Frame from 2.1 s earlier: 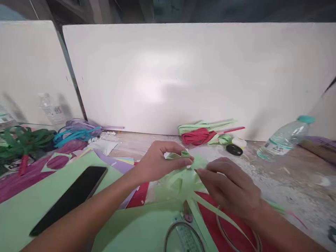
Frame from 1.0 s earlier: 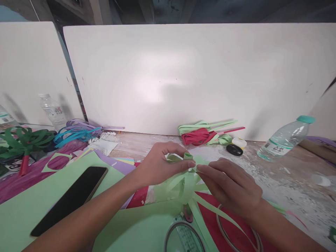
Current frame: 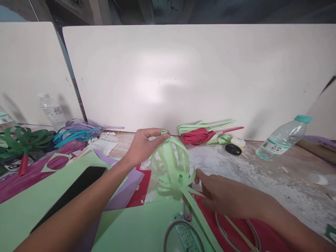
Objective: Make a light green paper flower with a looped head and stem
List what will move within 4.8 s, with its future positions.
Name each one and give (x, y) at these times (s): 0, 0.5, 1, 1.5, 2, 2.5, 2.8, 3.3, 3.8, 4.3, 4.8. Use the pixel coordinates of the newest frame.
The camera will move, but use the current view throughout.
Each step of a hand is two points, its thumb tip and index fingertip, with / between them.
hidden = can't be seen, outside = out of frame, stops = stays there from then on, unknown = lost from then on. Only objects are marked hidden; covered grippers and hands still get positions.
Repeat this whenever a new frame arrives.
light green looped paper flower: (172, 167) (168, 167) (179, 189) (179, 193) (182, 197) stops
left hand: (170, 135)/(171, 135) (170, 137)/(171, 139) (175, 141)/(177, 149) (185, 152)/(183, 157) (190, 161)/(192, 161) (192, 166)/(195, 164) (190, 166)/(195, 166) (191, 167)/(195, 166) stops
right hand: (209, 197)/(205, 192) (202, 174)/(187, 169) (191, 163)/(194, 176) (188, 166)/(190, 173) (193, 166)/(196, 172) (197, 170)/(193, 173) (197, 171)/(194, 175) (197, 172)/(194, 176) (198, 174)/(193, 177) stops

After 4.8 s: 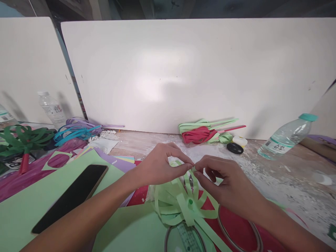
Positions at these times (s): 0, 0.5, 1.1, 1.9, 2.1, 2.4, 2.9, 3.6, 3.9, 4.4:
light green looped paper flower: (183, 197) (181, 198) (181, 197) (178, 194) (176, 194) (175, 195) (181, 191) (183, 184) (182, 183) (189, 187)
left hand: (192, 166)/(196, 167) (191, 165)/(195, 165) (191, 167)/(195, 166) (166, 142)/(170, 146) (156, 149)/(165, 147) (166, 170)/(168, 166) (173, 165)/(174, 163) (186, 155)/(183, 155) (187, 156)/(185, 155) (193, 161)/(192, 157)
right hand: (198, 173)/(196, 178) (198, 170)/(194, 175) (199, 171)/(195, 175) (199, 163)/(195, 166) (200, 158)/(201, 158) (201, 164)/(204, 162) (198, 167)/(191, 167) (202, 172)/(194, 174) (203, 176)/(196, 178) (208, 173)/(206, 182)

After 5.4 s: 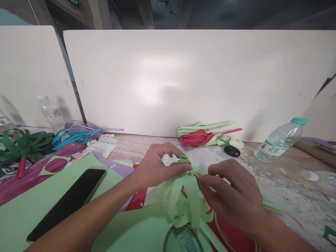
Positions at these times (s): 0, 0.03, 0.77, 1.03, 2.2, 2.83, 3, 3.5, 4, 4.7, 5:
light green looped paper flower: (188, 193) (188, 194) (187, 195) (187, 197) (163, 168) (163, 177) (168, 185) (177, 202) (181, 196) (177, 191) (175, 192)
left hand: (191, 167)/(188, 162) (191, 167)/(188, 163) (193, 170)/(189, 165) (194, 171)/(190, 167) (168, 141)/(171, 141) (170, 143)/(171, 146) (173, 147)/(174, 146) (186, 157)/(183, 163) (190, 163)/(188, 165) (193, 170)/(194, 167) (191, 172)/(194, 173)
right hand: (206, 176)/(204, 185) (206, 176)/(204, 185) (205, 175)/(204, 183) (202, 175)/(200, 177) (180, 238)/(171, 234) (176, 206)/(172, 217) (185, 175)/(181, 189) (187, 173)/(190, 195) (193, 169)/(190, 173) (196, 172)/(191, 174) (197, 176)/(192, 175)

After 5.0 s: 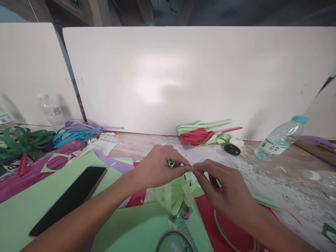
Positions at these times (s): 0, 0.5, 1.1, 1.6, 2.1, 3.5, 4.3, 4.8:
light green looped paper flower: (175, 189) (176, 187) (175, 187) (175, 188) (176, 188) (164, 198) (170, 194) (170, 188)
left hand: (191, 169)/(193, 170) (189, 167)/(195, 171) (189, 166)/(194, 170) (189, 167)/(194, 170) (184, 164)/(188, 169) (141, 198)/(142, 186) (159, 185)/(168, 181) (158, 184)/(163, 178)
right hand: (197, 173)/(192, 173) (197, 173)/(192, 175) (197, 173)/(192, 176) (196, 172)/(191, 176) (197, 172)/(193, 178) (196, 164)/(199, 165) (185, 181)/(184, 191) (176, 185)/(178, 194)

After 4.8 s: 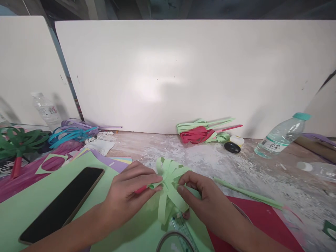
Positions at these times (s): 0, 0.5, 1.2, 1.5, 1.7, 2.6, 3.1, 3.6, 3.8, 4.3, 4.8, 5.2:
light green looped paper flower: (170, 189) (168, 189) (165, 192) (166, 196) (169, 199) (165, 198) (164, 202) (166, 200) (165, 199) (167, 201) stops
left hand: (158, 186)/(163, 180) (156, 188)/(162, 188) (153, 195)/(155, 198) (156, 200)/(158, 204) (156, 204)/(161, 209) (152, 188)/(160, 190) (152, 190)/(160, 194) (155, 196)/(164, 198) (154, 194)/(162, 196) (156, 195)/(167, 197) (157, 196)/(169, 198) (154, 203)/(170, 203)
right hand: (177, 186)/(179, 195) (173, 191)/(173, 200) (171, 202)/(161, 206) (170, 205)/(161, 213) (172, 200)/(166, 208) (170, 207)/(174, 224) (170, 202)/(176, 218) (162, 199)/(162, 208) (162, 201)/(162, 209) (167, 198)/(173, 214) (167, 199)/(178, 220) (167, 202)/(178, 219)

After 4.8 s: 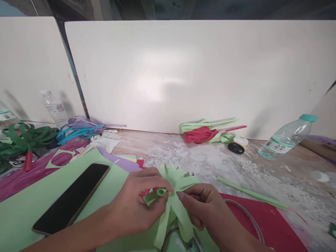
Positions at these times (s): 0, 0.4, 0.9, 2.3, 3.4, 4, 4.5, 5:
left hand: (163, 192)/(175, 194) (160, 198)/(176, 199) (161, 199)/(177, 200) (164, 199)/(178, 197) (170, 198)/(178, 194) (169, 192)/(175, 191) (170, 192)/(174, 189) (163, 190)/(175, 191)
right hand: (173, 194)/(184, 214) (173, 197)/(184, 214) (175, 201)/(181, 211) (178, 196)/(168, 189) (179, 202)/(168, 197) (180, 200)/(171, 202) (177, 201)/(176, 204) (177, 201)/(181, 212)

